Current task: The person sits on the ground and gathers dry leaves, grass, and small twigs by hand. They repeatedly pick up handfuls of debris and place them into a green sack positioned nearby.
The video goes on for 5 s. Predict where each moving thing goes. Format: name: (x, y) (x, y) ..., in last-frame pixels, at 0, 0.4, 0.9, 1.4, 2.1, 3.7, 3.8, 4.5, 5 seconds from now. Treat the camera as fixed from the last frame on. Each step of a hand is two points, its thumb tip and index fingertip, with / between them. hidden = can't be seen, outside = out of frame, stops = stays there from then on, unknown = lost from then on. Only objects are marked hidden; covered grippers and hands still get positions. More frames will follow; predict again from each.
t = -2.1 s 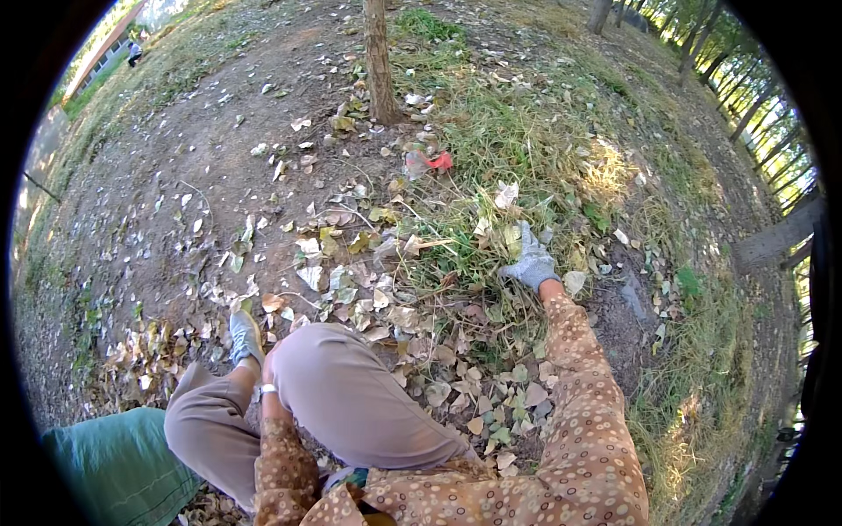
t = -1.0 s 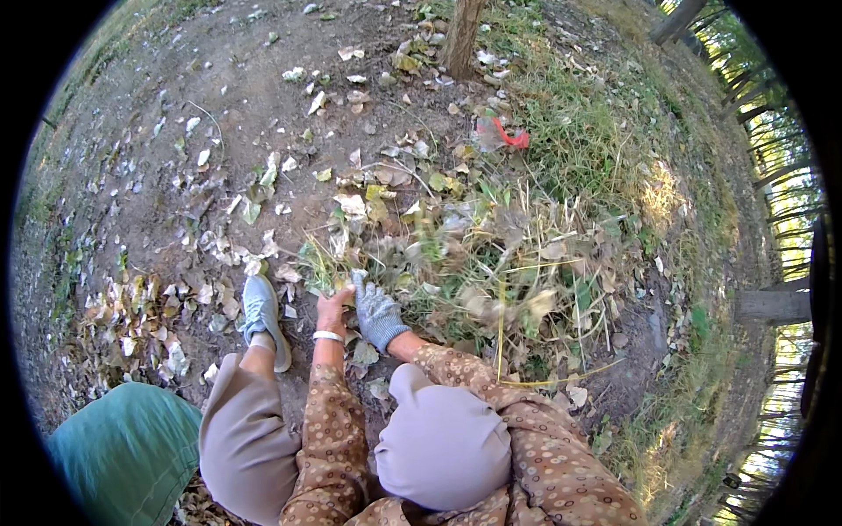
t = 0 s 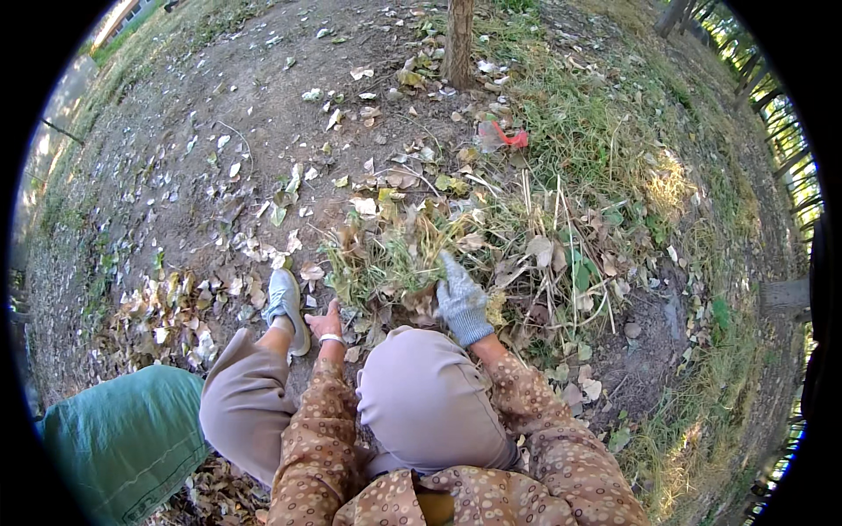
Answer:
bunch of cut grass and dry leaves: (382, 260) (389, 257) (387, 237) (354, 242) (340, 272) (359, 273) (357, 272) (352, 260) (346, 262)
bundle of long dry stalks: (553, 256) (553, 256) (553, 256) (553, 256) (553, 256) (534, 234) (532, 232) (593, 182) (367, 290)
left hand: (338, 300)/(306, 315) (358, 271)/(316, 286) (367, 273)/(371, 263) (339, 280)/(327, 273) (340, 303)/(320, 299) (356, 311)/(333, 296) (355, 313)/(331, 298) (349, 298)/(327, 289) (361, 301)/(324, 297)
right hand: (437, 289)/(448, 255) (432, 276)/(472, 256) (384, 275)/(394, 255) (338, 294)/(347, 274) (377, 297)/(392, 284) (553, 266)/(587, 235) (548, 266)/(583, 238) (595, 199)/(598, 193) (367, 303)/(375, 302)

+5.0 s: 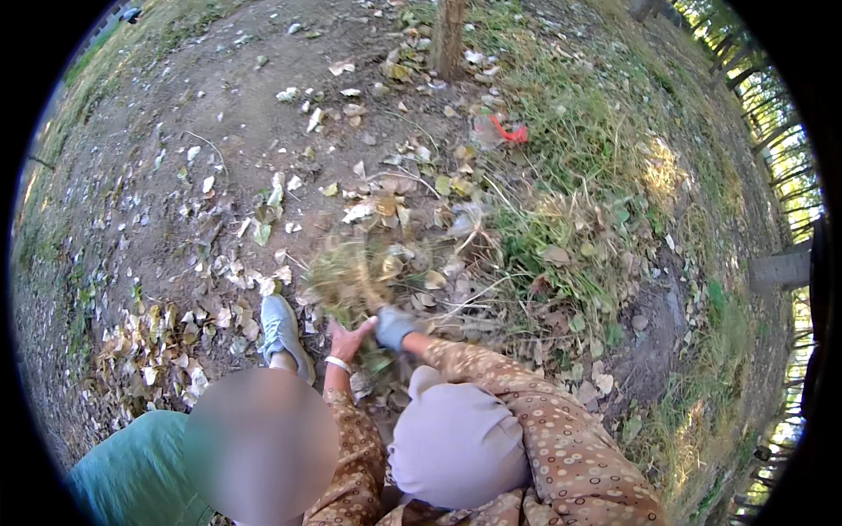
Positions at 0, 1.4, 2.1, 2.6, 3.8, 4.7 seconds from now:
bundle of long dry stalks: (375, 309) (386, 342) (386, 342) hidden hidden hidden
clump of green and yellow grass: (546, 243) (546, 243) (546, 243) (546, 243) (542, 246) (588, 210)
left hand: (371, 322)/(327, 319) (363, 325)/(327, 317) (369, 320)/(327, 324) (343, 323)/(297, 325) (341, 345)/(307, 337) (526, 310)/(506, 264)
right hand: (376, 322)/(383, 319) (403, 272)/(403, 267) (427, 323)/(440, 282) (554, 289)/(592, 257) (552, 308)/(583, 261) (606, 285)/(644, 245)

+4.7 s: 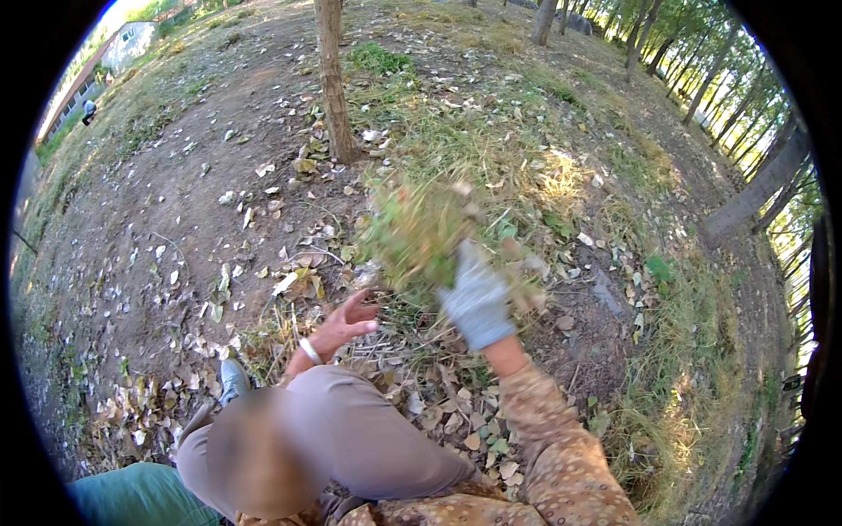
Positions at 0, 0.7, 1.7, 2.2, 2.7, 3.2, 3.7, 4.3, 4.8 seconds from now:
clump of green and yellow grass: (414, 234) (278, 326) (285, 345) (278, 345) hidden hidden hidden hidden hidden
left hand: (379, 325)/(373, 298) (258, 355)/(255, 351) (291, 387)/(251, 373) (284, 388)/(246, 376) (278, 392)/(248, 371) (303, 379)/(263, 371) (295, 386)/(259, 373) (286, 394)/(253, 380) (290, 397)/(257, 382)
right hand: (444, 288)/(471, 243) (390, 295)/(398, 273) (364, 280)/(381, 258) (448, 349)/(451, 326) (361, 300)/(362, 276) (286, 357)/(290, 351) (325, 307)/(343, 292) (379, 356)/(384, 351) (323, 347)/(332, 344)

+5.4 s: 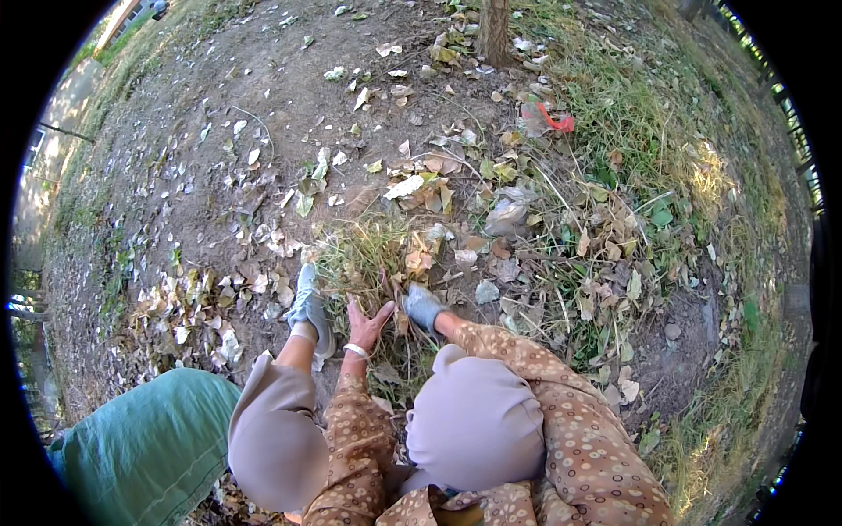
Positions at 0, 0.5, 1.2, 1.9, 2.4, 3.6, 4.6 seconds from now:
handful of brown leaves and twigs: hidden hidden hidden (494, 354) (511, 349) (365, 231) (325, 280)
left hand: (386, 314)/(346, 301) (388, 305)/(334, 300) (382, 324)/(335, 303) (469, 367)/(486, 330) (484, 363)/(490, 336) (376, 247)/(370, 231) (355, 289)/(321, 284)
right hand: (388, 296)/(399, 298) (428, 275)/(425, 267) (493, 344)/(496, 317) (495, 381)/(500, 368) (532, 380)/(548, 361) (586, 319)/(616, 296) (692, 300)/(696, 287)

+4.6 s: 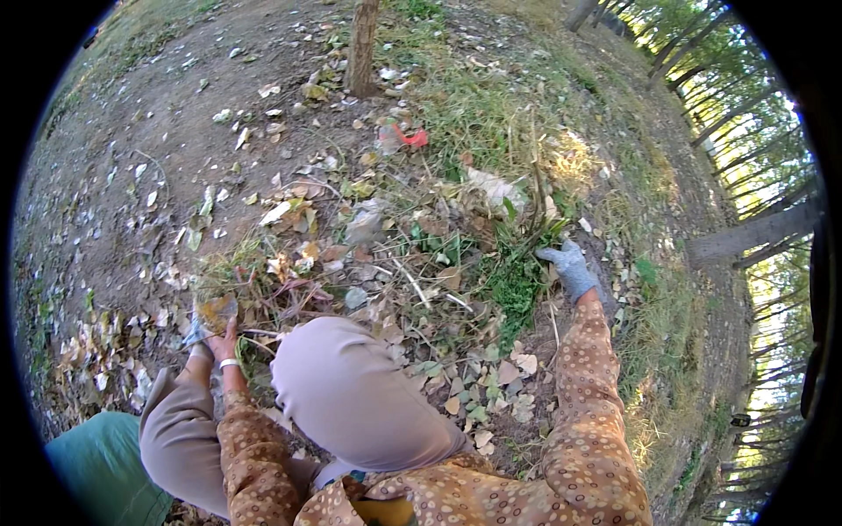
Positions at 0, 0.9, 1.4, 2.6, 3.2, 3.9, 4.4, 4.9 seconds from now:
handful of brown leaves and twigs: (217, 309) (240, 309) hidden hidden hidden hidden hidden hidden
bunch of leafy green weeds: (516, 263) (343, 219) (275, 326) (259, 334) (298, 339) (300, 337) (336, 257) (308, 323)
left hand: (244, 314)/(215, 315) (266, 314)/(235, 308) (249, 344)/(232, 336) (238, 378)/(223, 377) (237, 321)/(216, 332) (242, 295)/(235, 296) (238, 294)/(231, 297) (235, 292)/(207, 290)
right hand: (556, 255)/(559, 244) (363, 176)/(352, 165) (257, 270)/(251, 264) (270, 328)/(283, 299) (301, 327)/(295, 322) (292, 321)/(288, 315) (371, 175)/(356, 170) (292, 298)/(309, 267)

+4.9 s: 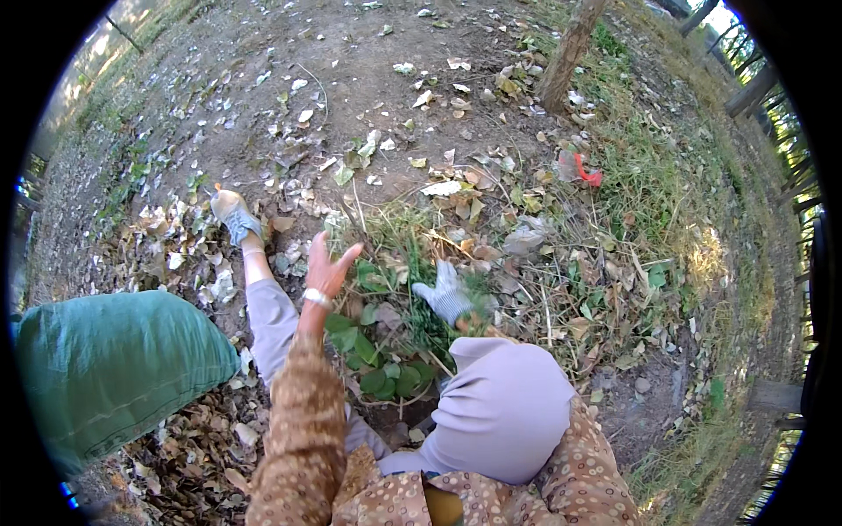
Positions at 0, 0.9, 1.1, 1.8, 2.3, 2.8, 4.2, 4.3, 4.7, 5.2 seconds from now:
bunch of cut grass and dry leaves: (392, 243) (374, 251) (368, 241) (366, 238) (372, 230) (372, 230) hidden hidden hidden hidden
bunch of leafy green weeds: (424, 309) (417, 312) (399, 298) (379, 290) (392, 270) (408, 281) hidden hidden hidden hidden
left hand: (371, 252)/(336, 236) (359, 311)/(341, 303) (348, 305)/(346, 304) (338, 313)/(336, 301) (357, 316)/(336, 284) (395, 312)/(400, 287) (379, 343)/(378, 314) (372, 339)/(371, 312) (357, 319)/(358, 291) (363, 309)/(365, 282)
right hand: (424, 281)/(450, 258) (412, 282)/(442, 260) (393, 273)/(408, 264) (393, 277)/(427, 262) (403, 276)/(413, 269) (508, 299)/(514, 290) (526, 409)/(551, 397) (529, 435)/(553, 425) (614, 492)/(635, 498) outside

